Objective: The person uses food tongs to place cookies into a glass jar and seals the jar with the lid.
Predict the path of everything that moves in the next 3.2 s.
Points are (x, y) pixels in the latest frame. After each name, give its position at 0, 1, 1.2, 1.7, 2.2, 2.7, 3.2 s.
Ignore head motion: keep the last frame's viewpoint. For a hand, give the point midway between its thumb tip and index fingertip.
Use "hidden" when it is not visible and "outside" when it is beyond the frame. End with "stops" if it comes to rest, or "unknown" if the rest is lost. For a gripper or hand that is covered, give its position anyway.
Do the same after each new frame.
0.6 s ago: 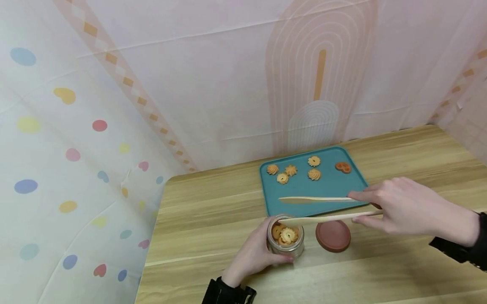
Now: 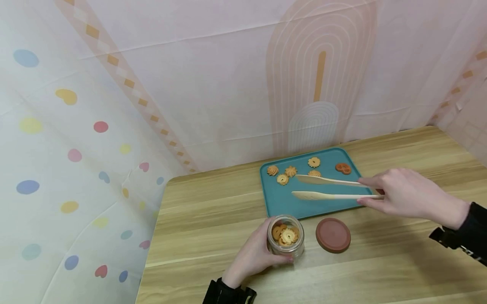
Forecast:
wooden food tongs: (339, 189) (342, 177) (341, 176) (341, 177) (341, 177) (342, 180) (338, 193)
golden swirl cookie: (314, 174) (314, 174) (314, 174) (314, 174) (314, 174) (313, 177) (300, 192)
right hand: (345, 193) (347, 180) (346, 180) (345, 180) (346, 181) (349, 185) (346, 197)

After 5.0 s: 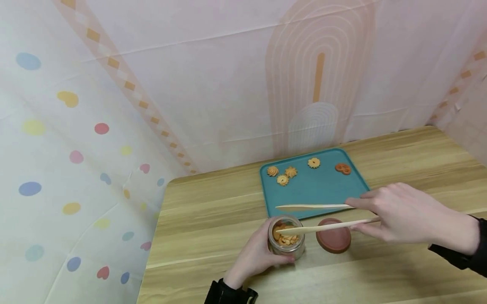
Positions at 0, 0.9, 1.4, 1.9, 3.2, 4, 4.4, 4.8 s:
wooden food tongs: (328, 217) (350, 187) (365, 173) (371, 169) (370, 170) (347, 185) (335, 202) (331, 217)
brown pretzel cookie: (343, 169) (343, 169) (343, 169) hidden hidden (311, 180) (293, 201) (289, 221)
right hand: (336, 217) (356, 191) (372, 179) (377, 174) (375, 176) (355, 190) (345, 205) (344, 221)

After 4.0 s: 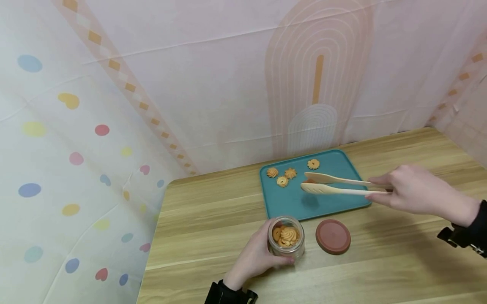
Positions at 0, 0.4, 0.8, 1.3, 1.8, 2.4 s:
wooden food tongs: (346, 186) (334, 203) (330, 218) (327, 223) (328, 219) (334, 197)
brown pretzel cookie: (310, 182) (292, 202) (289, 222) (285, 230) hidden hidden
right hand: (354, 191) (344, 206) (343, 222) (340, 228) (336, 220) (341, 200)

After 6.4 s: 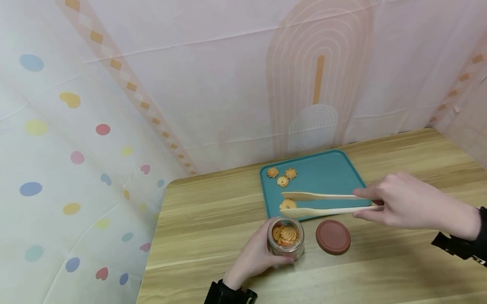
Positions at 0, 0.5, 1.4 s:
wooden food tongs: (332, 204) (326, 219) (322, 210)
golden flower cookie with dark center: (288, 206) (283, 224) (279, 237)
right hand: (341, 208) (341, 225) (329, 211)

